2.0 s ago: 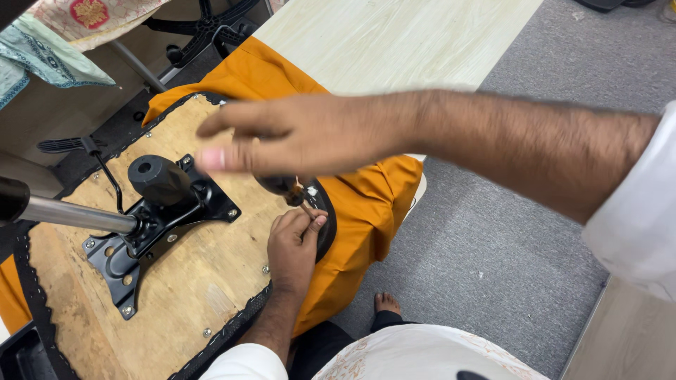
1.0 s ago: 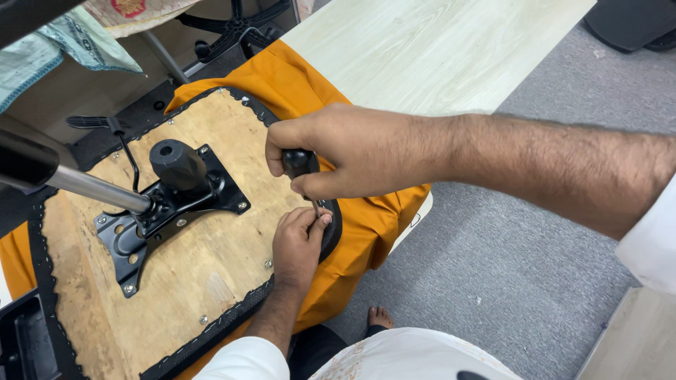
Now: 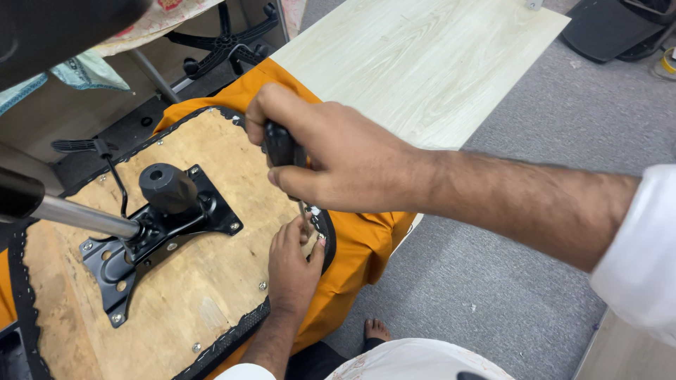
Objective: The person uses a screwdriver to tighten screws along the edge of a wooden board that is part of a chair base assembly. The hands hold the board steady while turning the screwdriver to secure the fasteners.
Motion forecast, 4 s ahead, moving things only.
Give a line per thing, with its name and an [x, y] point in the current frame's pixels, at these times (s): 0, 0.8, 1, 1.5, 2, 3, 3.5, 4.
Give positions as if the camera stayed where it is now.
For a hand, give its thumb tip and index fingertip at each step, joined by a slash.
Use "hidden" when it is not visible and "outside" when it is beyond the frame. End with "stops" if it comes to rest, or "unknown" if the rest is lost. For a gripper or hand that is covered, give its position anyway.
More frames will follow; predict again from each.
black-handled screwdriver: [284, 156] [295, 180] [297, 176] [292, 177] [290, 176] [287, 180] [289, 182] [292, 169]
left hand: [322, 242]/[307, 218] [329, 235]/[326, 231] [329, 234]/[327, 231] [328, 234]/[324, 232] [329, 235]/[325, 234] [327, 234]/[321, 236] [333, 233]/[327, 236] [333, 240]/[315, 215]
right hand: [276, 176]/[252, 130] [294, 202]/[275, 168] [299, 198]/[279, 163] [295, 198]/[273, 163] [292, 197]/[268, 159] [290, 201]/[264, 162] [279, 208]/[258, 166] [285, 191]/[262, 152]

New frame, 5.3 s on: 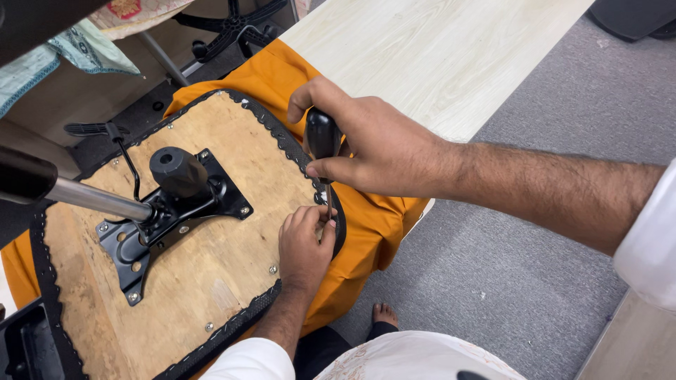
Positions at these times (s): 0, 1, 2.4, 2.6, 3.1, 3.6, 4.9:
black-handled screwdriver: [323, 146] [346, 131] [305, 162] [305, 175] [310, 177] hidden [325, 195]
left hand: [331, 222]/[331, 217] [318, 223]/[322, 211] [334, 229]/[333, 221] [336, 226]/[335, 221] [345, 220]/[340, 221] stops
right hand: [314, 168]/[302, 117] [341, 140]/[333, 93] [297, 184]/[265, 157] [315, 193]/[291, 157] [317, 193]/[319, 151] [331, 199]/[326, 175] [342, 189]/[341, 175]

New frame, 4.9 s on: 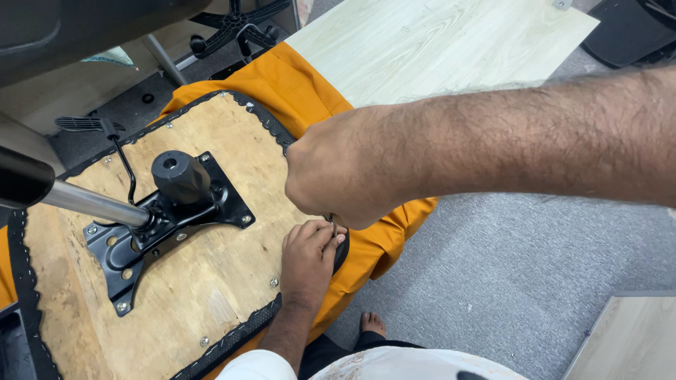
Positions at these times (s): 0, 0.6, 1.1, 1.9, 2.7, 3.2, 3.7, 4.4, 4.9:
black-handled screwdriver: [330, 217] hidden hidden hidden [330, 213] [342, 231] [333, 218] [345, 216] [337, 210]
right hand: [348, 212]/[347, 197] [356, 213]/[348, 196] [350, 214]/[346, 199] [349, 212]/[345, 193] [329, 206]/[307, 191] [346, 203]/[329, 187] [353, 199]/[340, 180] [365, 205]/[357, 184] [357, 205]/[354, 184]

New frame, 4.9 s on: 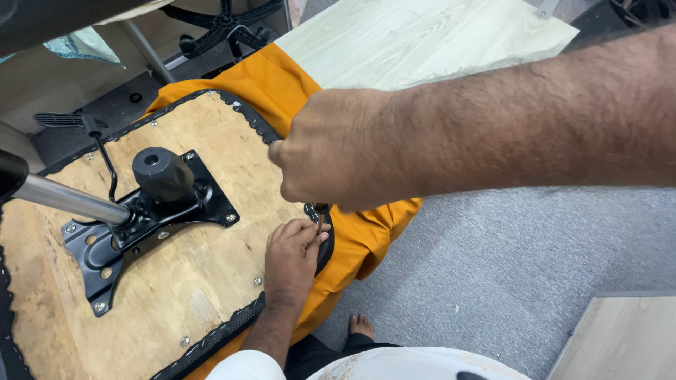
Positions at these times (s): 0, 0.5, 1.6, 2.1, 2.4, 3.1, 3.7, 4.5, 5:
black-handled screwdriver: [321, 209] [318, 225] [319, 222] [316, 199] [323, 204] [320, 232] [339, 159] [321, 163] [308, 169]
left hand: [323, 235]/[325, 230] [323, 236]/[323, 229] [322, 236]/[320, 228] [320, 234]/[320, 232] [321, 234]/[320, 230] [326, 237]/[323, 230] [291, 262]/[290, 235] [241, 360]/[250, 346] [244, 276]/[245, 261]
right hand: [341, 204]/[338, 182] [342, 199]/[339, 187] [341, 202]/[332, 194] [329, 197]/[318, 192] [337, 211]/[315, 194] [300, 226]/[296, 205] [339, 152]/[350, 141] [331, 158]/[332, 144] [303, 153]/[315, 143]

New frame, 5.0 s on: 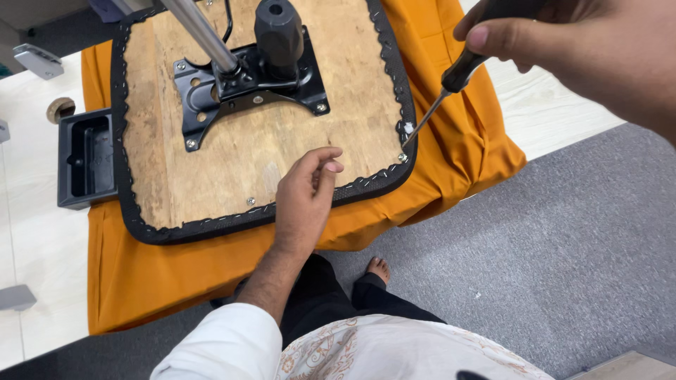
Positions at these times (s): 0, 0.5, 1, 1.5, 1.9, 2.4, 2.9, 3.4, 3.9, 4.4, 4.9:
black-handled screwdriver: [465, 65] [449, 62] [445, 65] [432, 74] [431, 77] [426, 73] [423, 105] [418, 118] [426, 57] [436, 54] [438, 53]
left hand: [335, 164]/[338, 151] [389, 157]/[393, 143] [378, 154]/[390, 146] [378, 153]/[388, 146] [380, 154]/[390, 147] [394, 159]/[390, 152] [405, 161]/[402, 154] [402, 158]/[403, 150] [401, 160]/[400, 154] stops
right hand: [475, 41]/[485, 38] [450, 42]/[467, 5] [467, 42]/[482, 23] [440, 53]/[467, 17] [435, 52]/[460, 12] [413, 69]/[433, 38] [423, 111]/[430, 111] [442, 128]/[450, 124] [396, 76]/[397, 43] [402, 70]/[413, 12] [409, 52]/[429, 4]

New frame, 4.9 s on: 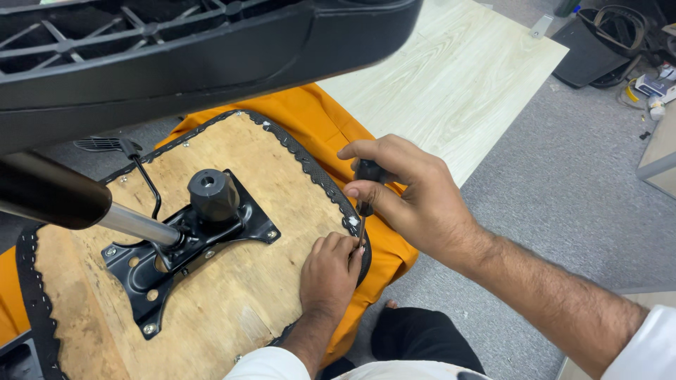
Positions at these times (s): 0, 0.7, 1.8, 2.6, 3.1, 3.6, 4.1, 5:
black-handled screwdriver: [367, 188] [357, 192] [366, 192] [368, 193] [369, 192] [366, 217] [363, 207] [367, 212]
right hand: [345, 194]/[344, 157] [341, 208]/[334, 173] [353, 202]/[337, 170] [349, 207]/[345, 177] [352, 202]/[347, 170] [351, 206]/[340, 185] [353, 212]/[335, 195] [357, 194]/[335, 173]

